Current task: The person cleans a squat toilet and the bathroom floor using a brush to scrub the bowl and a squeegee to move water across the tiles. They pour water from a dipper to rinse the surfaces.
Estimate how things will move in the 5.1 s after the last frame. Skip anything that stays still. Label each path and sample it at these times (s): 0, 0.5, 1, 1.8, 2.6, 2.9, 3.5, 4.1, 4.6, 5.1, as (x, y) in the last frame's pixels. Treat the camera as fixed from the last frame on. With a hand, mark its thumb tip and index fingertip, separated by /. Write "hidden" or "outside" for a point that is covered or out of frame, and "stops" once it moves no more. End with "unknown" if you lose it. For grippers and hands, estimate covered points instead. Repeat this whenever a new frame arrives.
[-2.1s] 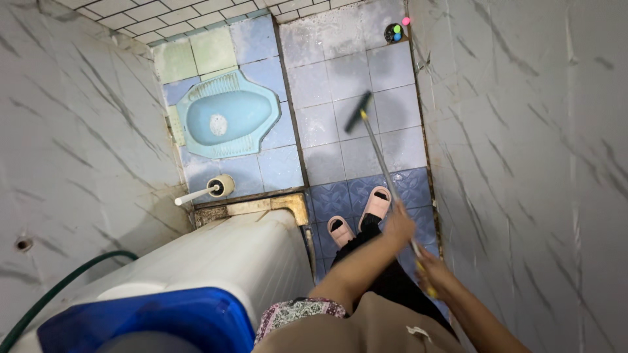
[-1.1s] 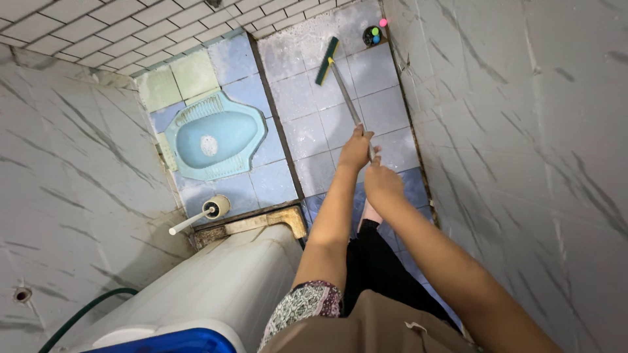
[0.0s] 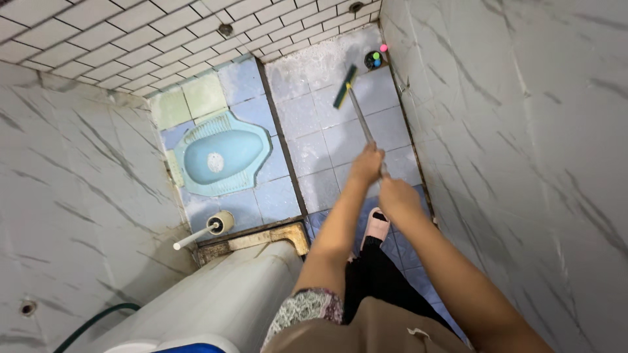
long-handled green and yellow floor squeegee: (366, 130) (346, 132) (359, 136) (356, 139) (420, 232) (423, 203) (459, 250) (436, 248) (425, 242) (409, 210)
left hand: (383, 166)/(380, 156) (372, 168)/(367, 157) (384, 173)/(381, 162) (381, 173)/(375, 159) (434, 270)/(432, 259) (433, 236)/(437, 224) (480, 275)/(477, 267) (451, 275)/(448, 270) (439, 269)/(437, 264) (423, 235)/(422, 231)
right hand: (388, 187)/(387, 175) (375, 196)/(379, 185) (394, 195)/(390, 187) (390, 187)/(384, 178) (446, 288)/(444, 295) (442, 259)/(441, 256) (511, 309)/(514, 319) (477, 308)/(478, 319) (458, 297)/(458, 309) (441, 257)/(441, 269)

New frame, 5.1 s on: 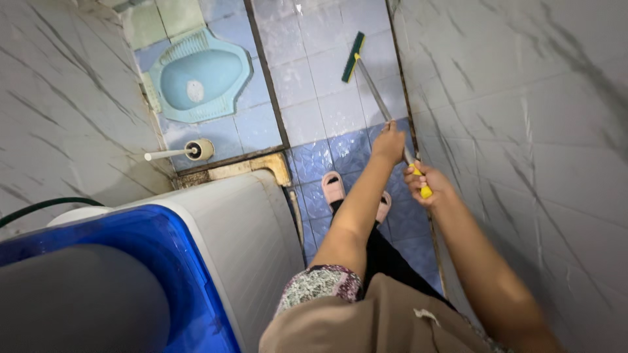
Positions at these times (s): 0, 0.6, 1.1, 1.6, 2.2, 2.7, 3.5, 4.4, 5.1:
long-handled green and yellow floor squeegee: (386, 115) (338, 120) (325, 148) (303, 134) (307, 79) (293, 9) outside outside outside
left hand: (398, 143)/(398, 140) (356, 147)/(356, 142) (352, 171)/(347, 161) (328, 159)/(324, 150) (281, 145)/(268, 129) (294, 121)/(286, 107) (284, 61)/(283, 53) (211, 37)/(213, 28) (225, 20)/(228, 10)
right hand: (414, 163)/(413, 173) (376, 166)/(374, 171) (373, 184)/(368, 189) (348, 172)/(347, 180) (342, 126)/(344, 111) (323, 47)/(330, 40) (321, 2)/(321, 9) outside outside

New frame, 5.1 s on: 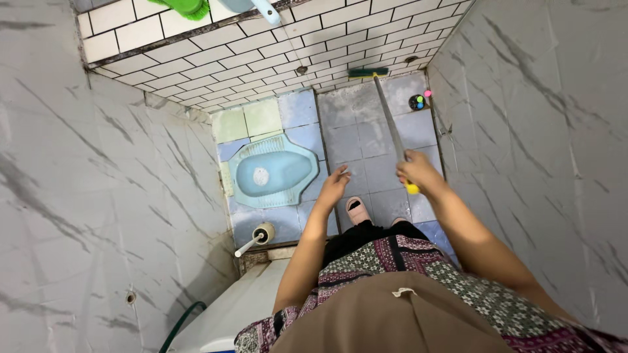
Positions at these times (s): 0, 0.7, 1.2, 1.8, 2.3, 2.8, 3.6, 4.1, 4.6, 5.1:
long-handled green and yellow floor squeegee: (392, 127) (369, 135) (353, 139) (269, 184) (328, 209) (398, 236) (541, 325) (579, 337) (583, 319) (553, 293)
light blue plastic water dipper: (241, 4) (241, 4) (241, 4) (241, 4) (233, 18) (298, 149) (370, 294) (392, 337) (387, 291) (393, 347)
left hand: (347, 179)/(346, 167) (377, 143)/(384, 145) (363, 138)/(367, 143) (268, 176)/(276, 168) (320, 202)/(320, 193) (388, 237)/(377, 237) (542, 335)/(532, 331) outside (584, 332)/(571, 328) (554, 304)/(544, 303)
right hand: (397, 164)/(398, 162) (392, 184)/(387, 167) (399, 179)/(384, 171) (300, 7)/(303, 7) outside (262, 85)/(272, 91) (359, 250)/(359, 246) (373, 289)/(372, 289) (363, 249)/(366, 247) (394, 315)/(394, 305)

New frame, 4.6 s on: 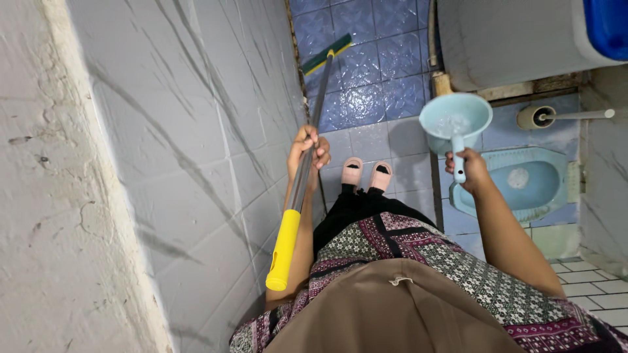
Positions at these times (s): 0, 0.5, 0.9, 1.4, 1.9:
long-handled green and yellow floor squeegee: (308, 152) (322, 163) (322, 167) (319, 156) (321, 161)
light blue plastic water dipper: (455, 124) (451, 47) outside (440, 122) (446, 18)
left hand: (308, 140)/(314, 138) (322, 153)/(326, 150) (323, 154)/(328, 152) (321, 144)/(325, 145) (324, 146)/(327, 146)
right hand: (458, 151)/(451, 150) (420, 67)/(418, 79) outside (445, 124)/(435, 124) (400, 29)/(408, 27)

